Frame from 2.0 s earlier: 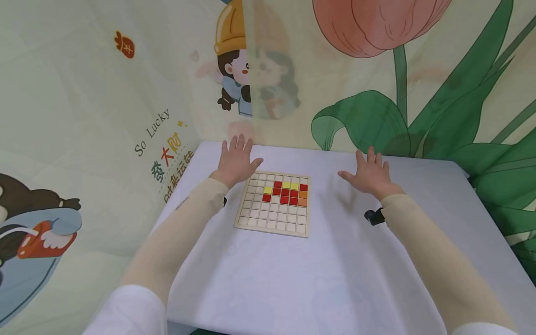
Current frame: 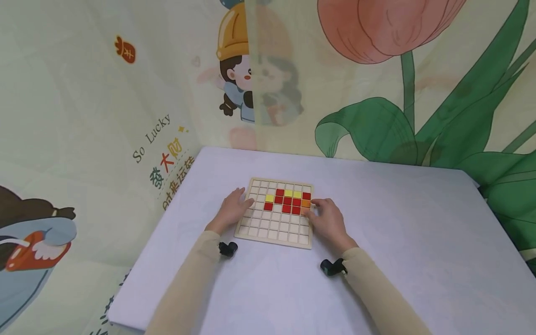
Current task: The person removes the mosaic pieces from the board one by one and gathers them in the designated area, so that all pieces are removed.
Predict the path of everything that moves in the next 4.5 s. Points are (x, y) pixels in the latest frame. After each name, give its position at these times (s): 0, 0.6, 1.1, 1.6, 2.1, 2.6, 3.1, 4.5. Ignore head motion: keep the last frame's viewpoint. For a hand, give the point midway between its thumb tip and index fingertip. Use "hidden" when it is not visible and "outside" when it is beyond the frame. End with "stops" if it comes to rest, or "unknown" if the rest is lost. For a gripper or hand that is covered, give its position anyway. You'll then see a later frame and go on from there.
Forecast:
light orange square tile: (305, 211) (305, 211) (305, 211) (305, 211) (311, 207) (325, 197) stops
left hand: (246, 194) (244, 204) (244, 206) stops
right hand: (307, 208) (305, 213) (304, 211) (304, 212) (310, 208) (324, 197) stops

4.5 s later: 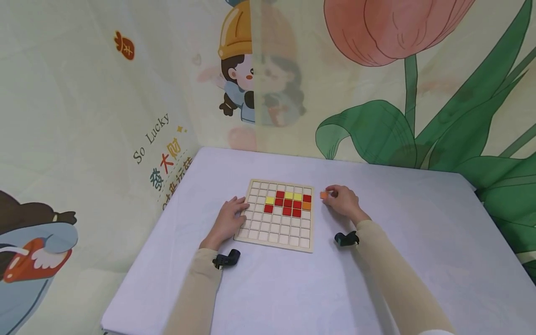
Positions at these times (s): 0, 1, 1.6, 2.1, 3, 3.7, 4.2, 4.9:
orange square tile: (307, 207) (307, 207) (307, 205) (306, 207) (307, 206) (319, 204) (332, 201) (338, 198)
right hand: (324, 195) (309, 205) (307, 207) (306, 207) (305, 207) (317, 204) (331, 202) (338, 198)

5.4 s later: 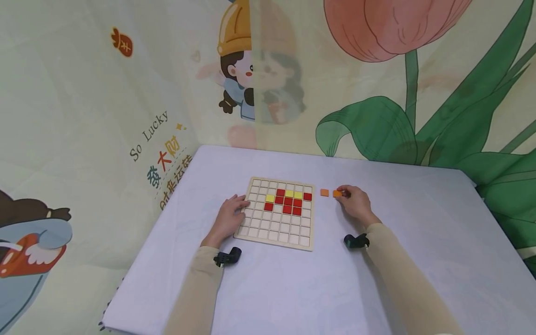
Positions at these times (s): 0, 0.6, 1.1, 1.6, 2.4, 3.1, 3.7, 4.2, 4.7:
right hand: (337, 194) (338, 195) (338, 194) (340, 193) (321, 196) (309, 197) stops

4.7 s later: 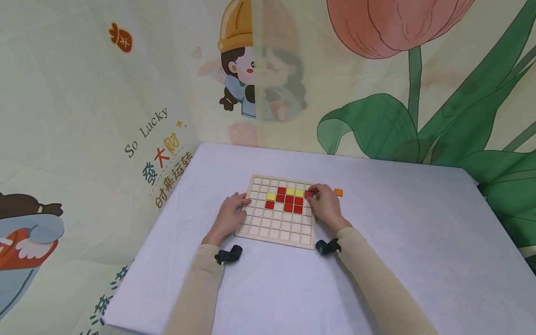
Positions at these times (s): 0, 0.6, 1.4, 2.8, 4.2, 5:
red square tile: (308, 195) (309, 194) (331, 193) (352, 193) stops
right hand: (307, 194) (307, 195) (330, 193) (352, 194) (352, 194) (338, 193)

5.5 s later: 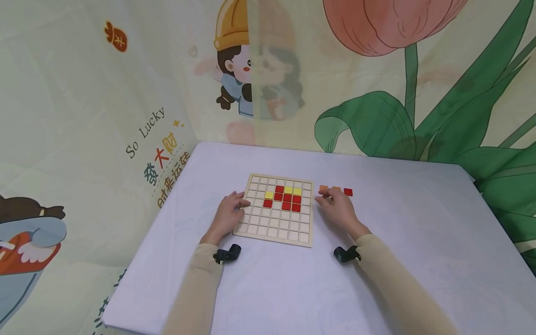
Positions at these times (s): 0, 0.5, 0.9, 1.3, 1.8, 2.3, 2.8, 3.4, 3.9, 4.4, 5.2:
red square tile: (296, 207) (296, 207) (296, 207) (296, 207) (296, 207) (296, 206) (296, 207) (296, 207) (298, 206) (309, 202) (324, 198)
right hand: (318, 196) (307, 204) (299, 206) (295, 209) (295, 209) (296, 208) (296, 207) (294, 208) (296, 207) (306, 204) (324, 199)

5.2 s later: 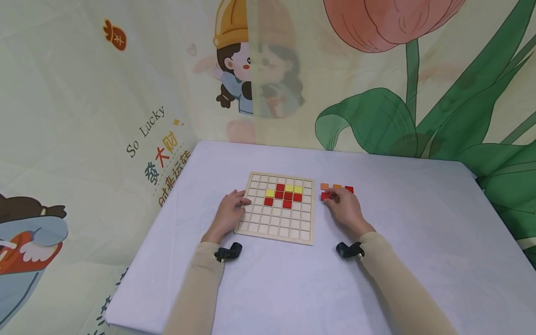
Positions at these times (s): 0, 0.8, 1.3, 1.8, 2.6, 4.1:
right hand: (325, 197) (325, 196) (325, 196) (324, 197) (304, 203) (297, 198)

